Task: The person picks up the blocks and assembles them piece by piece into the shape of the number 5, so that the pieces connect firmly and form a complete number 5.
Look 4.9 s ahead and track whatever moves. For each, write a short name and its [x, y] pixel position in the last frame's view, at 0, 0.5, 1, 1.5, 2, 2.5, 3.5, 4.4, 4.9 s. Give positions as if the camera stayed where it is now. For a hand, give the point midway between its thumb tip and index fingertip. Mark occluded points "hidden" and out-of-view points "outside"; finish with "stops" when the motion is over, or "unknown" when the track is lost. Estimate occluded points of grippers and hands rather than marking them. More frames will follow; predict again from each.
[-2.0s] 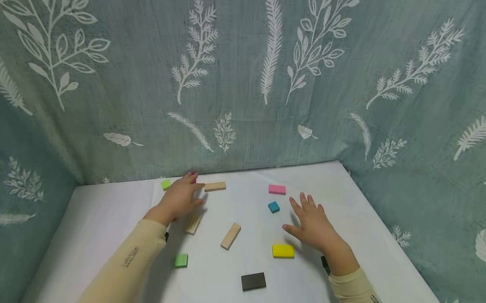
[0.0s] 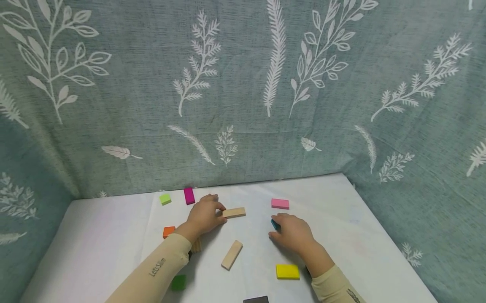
small teal square block: [274, 224] [274, 225] [275, 221] [262, 218] [250, 209] stops
right hand: [265, 226] [265, 226] [269, 223] [256, 219] [244, 210] stops

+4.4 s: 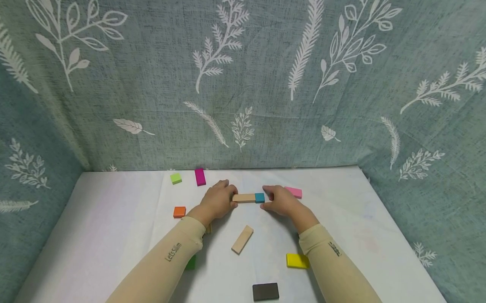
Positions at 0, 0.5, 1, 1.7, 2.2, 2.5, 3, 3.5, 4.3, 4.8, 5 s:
striped wood-grain block: [209, 229] [209, 229] [209, 229] [209, 229] [208, 221] [207, 220] [208, 221] [209, 221] [226, 207] [227, 204] [228, 203]
left hand: [231, 200] [231, 200] [231, 197] [196, 217] [199, 222] [199, 222] [199, 223] [200, 221] [217, 207] [219, 204] [220, 204]

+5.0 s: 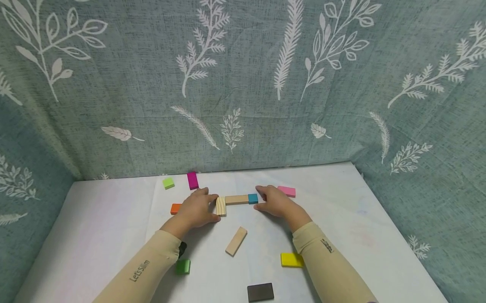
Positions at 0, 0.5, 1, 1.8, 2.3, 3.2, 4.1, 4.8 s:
magenta rectangular block: [193, 180] [193, 180] [193, 180] [193, 180] [192, 181] [193, 181] [204, 203] [219, 233]
left hand: [212, 207] [208, 203] [185, 201] [183, 183] [185, 181] [186, 181] [198, 203] [213, 232]

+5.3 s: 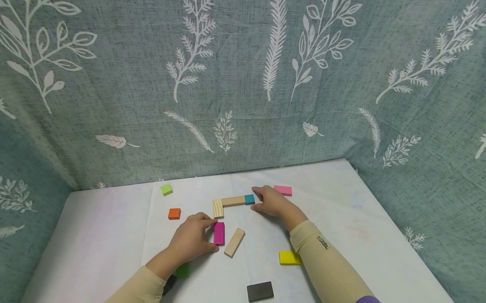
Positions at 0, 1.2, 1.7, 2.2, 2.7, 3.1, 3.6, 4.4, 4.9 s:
long plain wooden block: [235, 242] [235, 242] [235, 242] [235, 242] [235, 242] [235, 242] [235, 242] [240, 234] [240, 231]
left hand: [212, 234] [214, 236] [213, 234] [212, 213] [215, 216] stops
right hand: [245, 197] [245, 197] [245, 197] [245, 198] [247, 197] [241, 224] [233, 235] [241, 230] [241, 228]

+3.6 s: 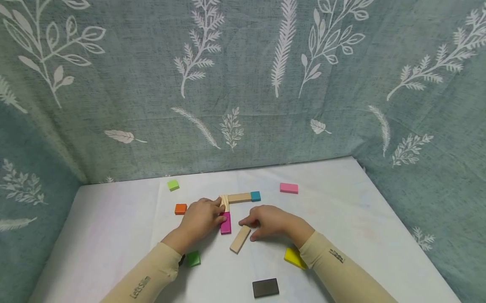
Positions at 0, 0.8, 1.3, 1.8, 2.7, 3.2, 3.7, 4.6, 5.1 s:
long plain wooden block: [241, 238] [245, 231] stops
left hand: [220, 213] [220, 213] [220, 213] [220, 213] [220, 212] [220, 213] [220, 214] [161, 190] [144, 202]
right hand: [239, 232] [246, 227] [246, 225] [245, 225] [244, 223] [252, 224] [259, 225] [264, 223] [241, 217]

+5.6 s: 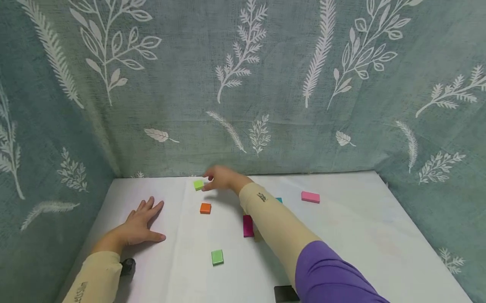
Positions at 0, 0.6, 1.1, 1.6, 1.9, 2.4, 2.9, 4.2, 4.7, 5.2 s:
small lime-green square block: [199, 184] [200, 186] [206, 181] [279, 196] [295, 216] [297, 226] [293, 229] [290, 226] stops
right hand: [197, 184] [194, 185] [204, 182] [271, 196] [288, 216] [290, 226] [287, 228] [284, 227] stops

